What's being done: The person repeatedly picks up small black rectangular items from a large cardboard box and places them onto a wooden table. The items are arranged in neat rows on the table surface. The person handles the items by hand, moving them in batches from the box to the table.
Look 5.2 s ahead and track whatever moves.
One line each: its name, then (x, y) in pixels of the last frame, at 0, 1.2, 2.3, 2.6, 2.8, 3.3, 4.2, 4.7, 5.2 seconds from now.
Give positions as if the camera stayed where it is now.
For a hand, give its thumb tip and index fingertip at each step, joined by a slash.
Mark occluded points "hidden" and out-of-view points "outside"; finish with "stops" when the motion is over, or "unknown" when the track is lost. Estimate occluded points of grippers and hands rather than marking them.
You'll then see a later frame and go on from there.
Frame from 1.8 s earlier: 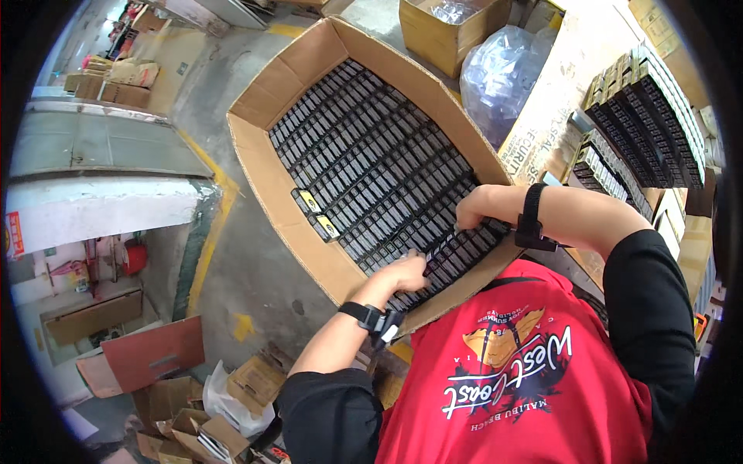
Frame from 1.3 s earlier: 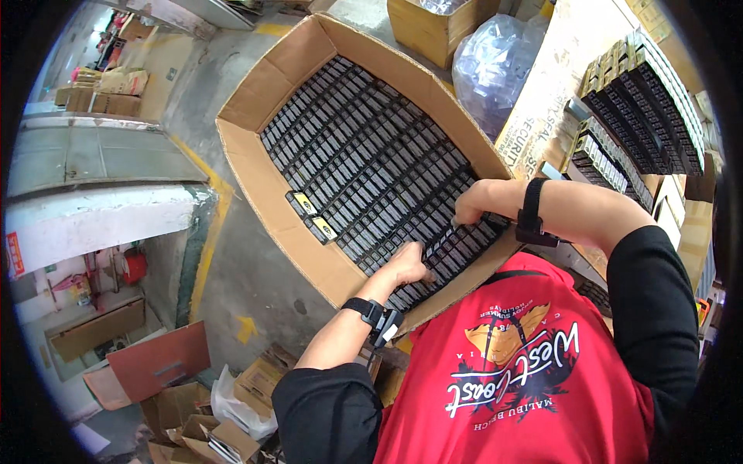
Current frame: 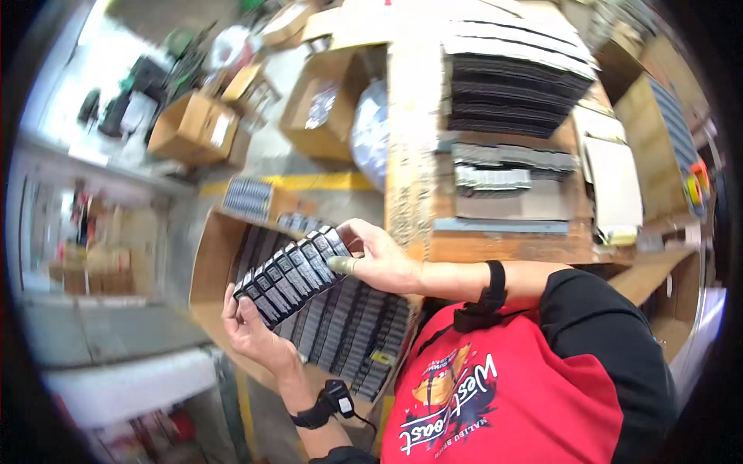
row of small black boxes: (290, 276) (549, 190) hidden hidden hidden hidden hidden hidden hidden
small yellow and black box: hidden hidden hidden (265, 342) (308, 351) (392, 357) hidden hidden hidden
small yellow and black box: hidden hidden (300, 355) (300, 348) (300, 344) (315, 335) hidden hidden hidden
row of small black boxes: hidden hidden hidden hidden hidden hidden (374, 357) (324, 335) (329, 336)
left hand: (254, 291)/(247, 281) (527, 195)/(526, 204) (285, 346)/(280, 333) (268, 343)/(253, 335) (301, 361)/(286, 353) (388, 354)/(370, 351) (376, 368)/(372, 364) (324, 344)/(320, 345) (329, 343)/(328, 345)
right hand: (340, 261)/(343, 243) (570, 193)/(571, 191) (303, 366)/(313, 355) (298, 360)/(299, 351) (303, 346)/(302, 343) (314, 331)/(312, 328) (381, 346)/(388, 342) (326, 329)/(324, 315) (327, 327)/(331, 304)

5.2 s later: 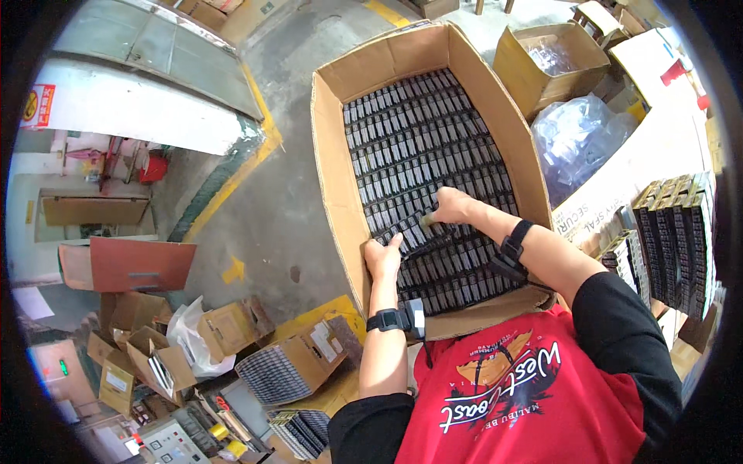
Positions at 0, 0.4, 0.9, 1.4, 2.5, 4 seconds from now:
row of small black boxes: (409, 230) hidden hidden hidden (555, 184) (606, 280)
left hand: (399, 234)/(392, 234) (403, 237)/(383, 247) (405, 240)/(383, 251) (403, 237)/(382, 245) (501, 177)/(481, 147) (615, 231)/(609, 218)
right hand: (424, 224)/(442, 208) (389, 156)/(393, 144) (352, 116)/(351, 106) (343, 98)/(349, 88) (577, 223)/(599, 200) (606, 293)/(596, 296)

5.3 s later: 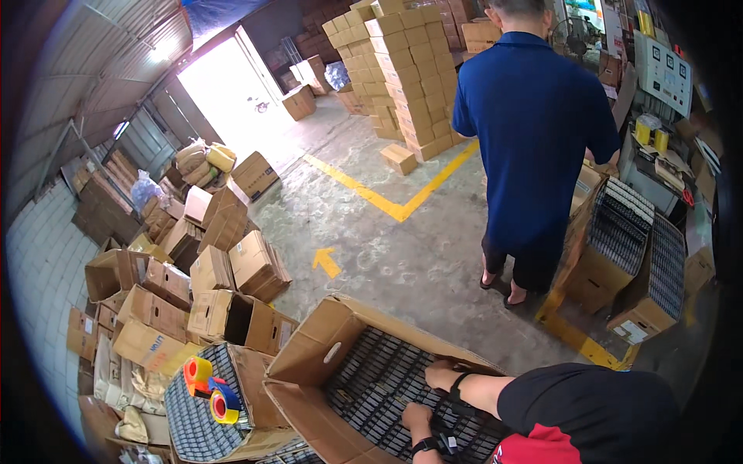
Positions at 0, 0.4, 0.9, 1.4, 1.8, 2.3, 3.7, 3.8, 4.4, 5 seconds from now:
row of small black boxes: (427, 394) (428, 394) (346, 407) outside outside outside outside outside outside hidden
left hand: (422, 407)/(417, 410) (423, 401)/(412, 406) (334, 426)/(318, 429) unknown
right hand: (433, 382)/(435, 379) (432, 377)/(433, 377) (351, 375)/(374, 363) outside unknown

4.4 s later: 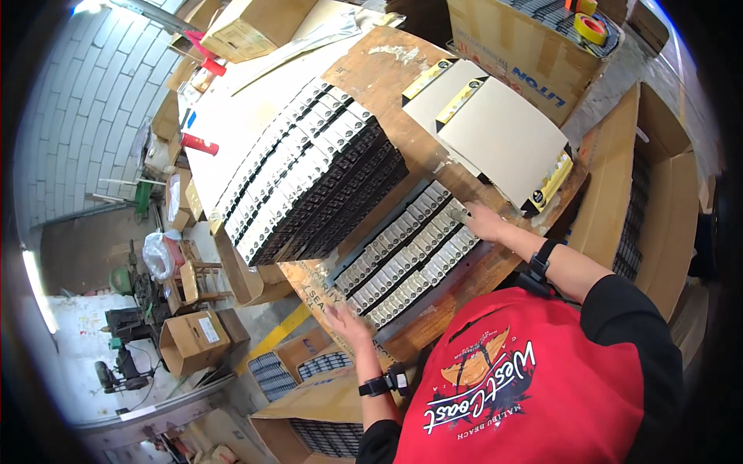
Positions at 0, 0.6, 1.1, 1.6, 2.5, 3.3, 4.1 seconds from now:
row of small black boxes: (395, 302) (317, 325) hidden hidden hidden hidden hidden
row of small black boxes: (450, 255) (418, 248) hidden hidden hidden hidden hidden
cardboard sheet loaded with rows of small boxes: (406, 256) (333, 233) (265, 159) stops
flat cardboard sheet: (462, 116) (462, 116) (462, 116) (456, 121) (440, 227) (443, 237) (423, 260)
left hand: (346, 305)/(339, 299) (269, 349)/(257, 330) (212, 287)/(225, 262) (408, 199)/(407, 194) (422, 246)/(419, 233) (422, 253)/(417, 240) (388, 287)/(381, 274)
right hand: (455, 214)/(462, 209) (426, 202)/(424, 148) (388, 91)/(385, 84) (434, 119)/(431, 116) (436, 186)/(434, 183) (421, 210)/(421, 202) (429, 205)/(425, 198)

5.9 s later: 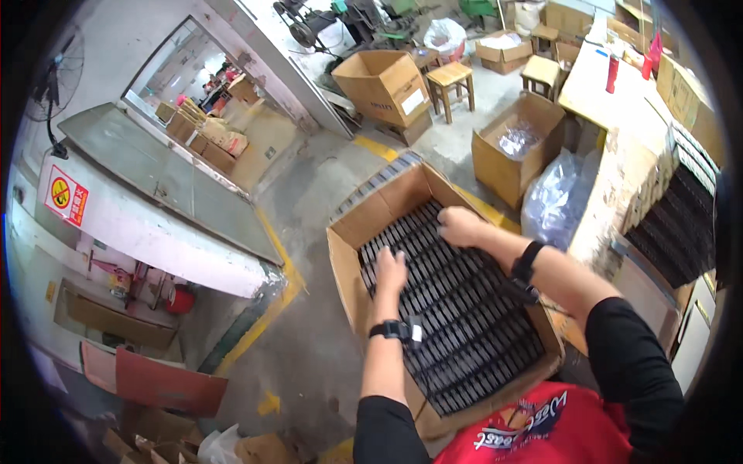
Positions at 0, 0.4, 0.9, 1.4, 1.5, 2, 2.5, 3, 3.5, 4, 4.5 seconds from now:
row of small black boxes: (416, 220) (416, 220) (403, 228) (404, 225) (404, 224) (380, 210) (609, 219) (633, 284) (634, 279) (621, 274) (633, 280)
left hand: (396, 257)/(381, 251) (415, 257)/(397, 246) (390, 240)/(383, 240) (393, 240)/(381, 237) (394, 243)/(380, 238) (370, 244)/(354, 243) (543, 234)/(523, 217) (607, 271)/(603, 266) (599, 251)/(592, 244) (605, 254)/(595, 249) (618, 254)/(612, 251)
right hand: (443, 235)/(447, 233) (430, 227)/(438, 211) (418, 216)/(420, 219) (424, 224)/(426, 214) (425, 225)/(425, 209) (401, 202)/(393, 176) (620, 235)/(636, 199) (636, 300)/(635, 304) (645, 295)/(645, 298) (657, 337)/(650, 343) (636, 318)/(638, 312)

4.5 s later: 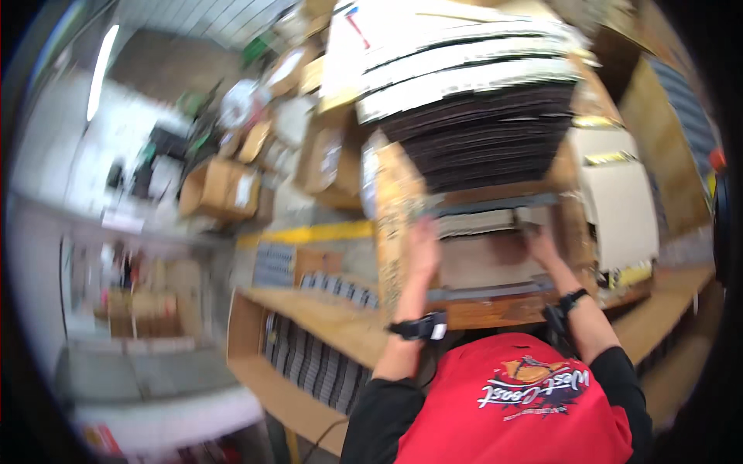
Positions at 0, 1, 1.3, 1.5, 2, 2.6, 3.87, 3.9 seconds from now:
left hand: (427, 224)/(427, 219) (358, 417)/(361, 420) (303, 339)/(308, 343) (494, 285)/(502, 263) (651, 364)/(651, 352) (646, 310)/(654, 293) (646, 319)/(650, 297) (646, 319)/(650, 297)
right hand: (526, 236)/(526, 227) (537, 274)/(525, 264) (560, 296)/(560, 288) (609, 341)/(610, 333) (663, 346)/(657, 355) (668, 281)/(673, 280) stops

